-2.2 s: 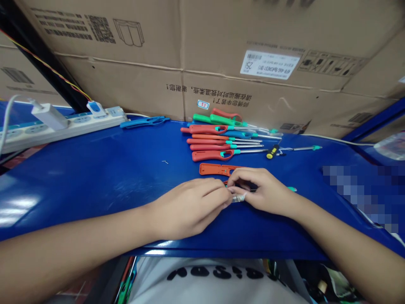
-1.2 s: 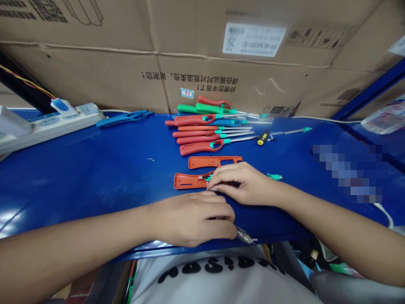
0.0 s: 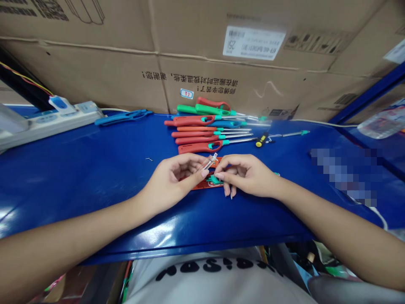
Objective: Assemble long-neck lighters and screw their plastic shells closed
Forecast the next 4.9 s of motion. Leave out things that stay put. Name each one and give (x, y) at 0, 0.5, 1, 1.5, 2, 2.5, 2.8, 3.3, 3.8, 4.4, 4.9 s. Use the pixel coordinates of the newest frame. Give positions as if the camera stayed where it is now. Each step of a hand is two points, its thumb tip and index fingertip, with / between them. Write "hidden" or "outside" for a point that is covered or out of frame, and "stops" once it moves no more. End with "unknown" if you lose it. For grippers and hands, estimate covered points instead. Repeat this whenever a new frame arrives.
left hand: (212, 173)/(210, 164) (208, 168)/(214, 165) (208, 167)/(213, 165) (207, 167)/(212, 166) (207, 166)/(213, 166) (207, 167)/(213, 166) (207, 167)/(213, 167) (207, 168)/(214, 166) (208, 169)/(216, 169) (208, 172)/(216, 171) (211, 171)/(217, 167)
right hand: (216, 176)/(217, 178) (219, 168)/(221, 168) (221, 163)/(223, 165) (221, 163)/(223, 164) (221, 164)/(224, 164) (221, 163)/(223, 164) (222, 163)/(224, 164) (221, 165)/(223, 165) (221, 166)/(223, 166) (218, 168)/(222, 168) (219, 164)/(221, 168)

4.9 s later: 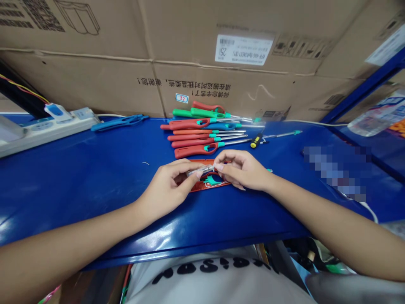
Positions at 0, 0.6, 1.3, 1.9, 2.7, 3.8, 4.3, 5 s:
small clear gas tank: (202, 171) (202, 172) (193, 180) (195, 185) (195, 186) (195, 185) (196, 186) (199, 183)
left hand: (205, 173)/(212, 169) (205, 174)/(212, 169) (195, 180)/(197, 180) (191, 188)/(194, 190) (195, 189)/(198, 192) (193, 189)/(197, 191) (194, 189)/(198, 191) (195, 189)/(200, 186)
right hand: (213, 166)/(216, 169) (214, 166)/(219, 171) (214, 161)/(216, 165) (213, 162)/(215, 166) (218, 194)/(201, 193) (219, 195)/(203, 192) (218, 195)/(202, 193) (223, 181)/(213, 178)

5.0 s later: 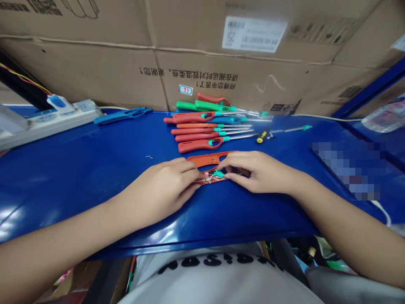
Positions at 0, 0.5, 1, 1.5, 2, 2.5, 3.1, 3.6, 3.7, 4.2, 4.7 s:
orange plastic shell cover: (211, 160) (211, 160) (211, 160) (211, 160) (214, 158) (214, 155) (210, 167) (209, 172) stops
left hand: (200, 184)/(204, 181) (200, 185)/(203, 183) (198, 185)/(204, 183) (197, 181)/(204, 177) (202, 187)/(218, 179) (199, 172)/(209, 159) (202, 178)/(203, 167) (202, 181)/(201, 175) (202, 181)/(201, 175) (204, 182)/(202, 175) (199, 180)/(204, 167)
right hand: (228, 176)/(218, 173) (227, 176)/(218, 172) (233, 174)/(220, 171) (232, 174)/(224, 173) (260, 136)/(256, 134) (234, 157)/(233, 157) (224, 165)/(217, 158) (222, 182)/(216, 166) (222, 182)/(216, 167) (222, 182)/(217, 167) (225, 177)/(217, 165)

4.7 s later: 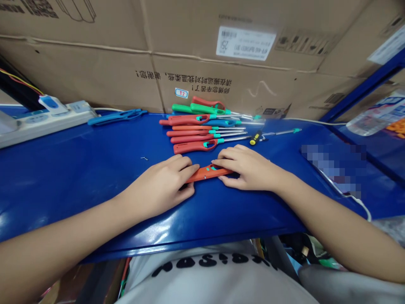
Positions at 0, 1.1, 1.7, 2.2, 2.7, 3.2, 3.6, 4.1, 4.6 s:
orange long-neck lighter body: (209, 175) (208, 169) (210, 168) (201, 155) (201, 167) (201, 174) (200, 169) (203, 161) (203, 167)
orange plastic shell cover: (206, 172) (202, 168) (204, 167) (195, 155) (196, 167) (196, 174) (194, 169) (198, 162) (197, 166)
left hand: (194, 181)/(199, 168) (202, 180)/(206, 171) (201, 176)/(201, 175) (193, 163)/(194, 159) (198, 170)/(191, 181) (196, 179)/(196, 179) (194, 175)/(195, 174) (198, 172)/(200, 156) (199, 176)/(197, 164)
right hand: (219, 178)/(212, 166) (222, 171)/(213, 166) (218, 172)/(211, 159) (244, 148)/(241, 148) (229, 165)/(226, 164) (224, 174)/(224, 175) (225, 169)/(222, 165) (229, 160)/(233, 157) (227, 164)/(224, 160)

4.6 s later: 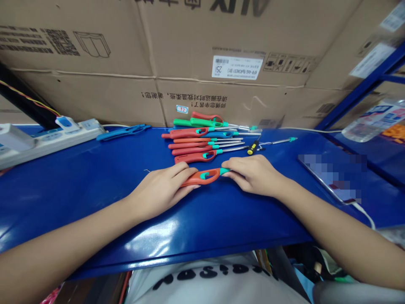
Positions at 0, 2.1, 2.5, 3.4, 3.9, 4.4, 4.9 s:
orange long-neck lighter body: (202, 177) hidden (212, 190) (225, 185) stops
orange plastic shell cover: (197, 177) hidden (209, 191) (220, 186) stops
black and yellow screwdriver: (253, 149) (173, 152) (180, 142) (240, 128) (247, 131) (245, 132) (243, 134)
small metal screw: (147, 170) (141, 175) (144, 157) (198, 154) (207, 163) (206, 167) (206, 168)
right hand: (226, 174)/(222, 171) (172, 151)/(179, 143) (187, 139)/(195, 134) (261, 111)/(261, 113) (262, 114)/(260, 114) (260, 115)/(258, 115) (256, 118)/(255, 116)

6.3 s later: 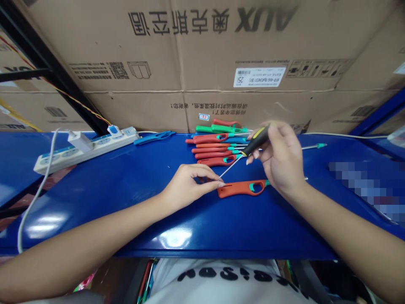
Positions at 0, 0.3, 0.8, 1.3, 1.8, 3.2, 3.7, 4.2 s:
black and yellow screwdriver: (251, 147) (251, 148) (248, 149) (245, 152) (243, 154) (239, 157) stops
small metal screw: (220, 178) (221, 179) (223, 183) (227, 184) stops
left hand: (226, 184)/(224, 184) (226, 185)/(224, 183) (226, 188)/(225, 190) (230, 194)/(230, 189) (226, 199)/(232, 183) (225, 199)/(232, 188) stops
right hand: (270, 126)/(266, 128) (270, 125)/(266, 128) (254, 143)/(255, 120) (238, 161)/(245, 125) (236, 164)/(241, 129) (231, 166)/(224, 137) (235, 163)/(221, 136) (235, 166)/(224, 142)

